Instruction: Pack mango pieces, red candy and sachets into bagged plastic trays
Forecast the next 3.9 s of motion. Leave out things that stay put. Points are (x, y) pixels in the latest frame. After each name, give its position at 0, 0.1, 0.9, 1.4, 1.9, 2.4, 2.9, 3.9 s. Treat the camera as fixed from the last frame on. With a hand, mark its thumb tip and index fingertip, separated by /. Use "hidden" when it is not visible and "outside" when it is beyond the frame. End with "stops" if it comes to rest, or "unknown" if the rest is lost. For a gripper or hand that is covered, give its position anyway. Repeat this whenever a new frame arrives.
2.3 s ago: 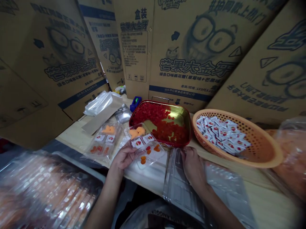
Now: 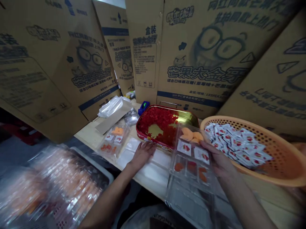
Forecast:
clear plastic tray filled with mango, red candy and sachets: (193, 156) (201, 159) (212, 159) (212, 130) (202, 123) (202, 119) (196, 126) (169, 153)
clear plastic bag: (146, 163) (146, 163) (154, 158) (160, 157) (163, 166) (163, 169) (163, 173) (163, 177)
left hand: (156, 154)/(158, 149) (154, 156)/(156, 152) (152, 144)/(150, 145) (158, 151)/(153, 148) (163, 156)/(157, 157) (166, 162)/(157, 160) (165, 159)/(156, 158) (157, 150)/(158, 146)
right hand: (197, 145)/(196, 141) (205, 147)/(204, 144) (228, 149)/(225, 145) (233, 126)/(230, 121) (224, 119)/(222, 115) (225, 115)/(225, 113) (219, 121)/(219, 116) (186, 136)/(189, 122)

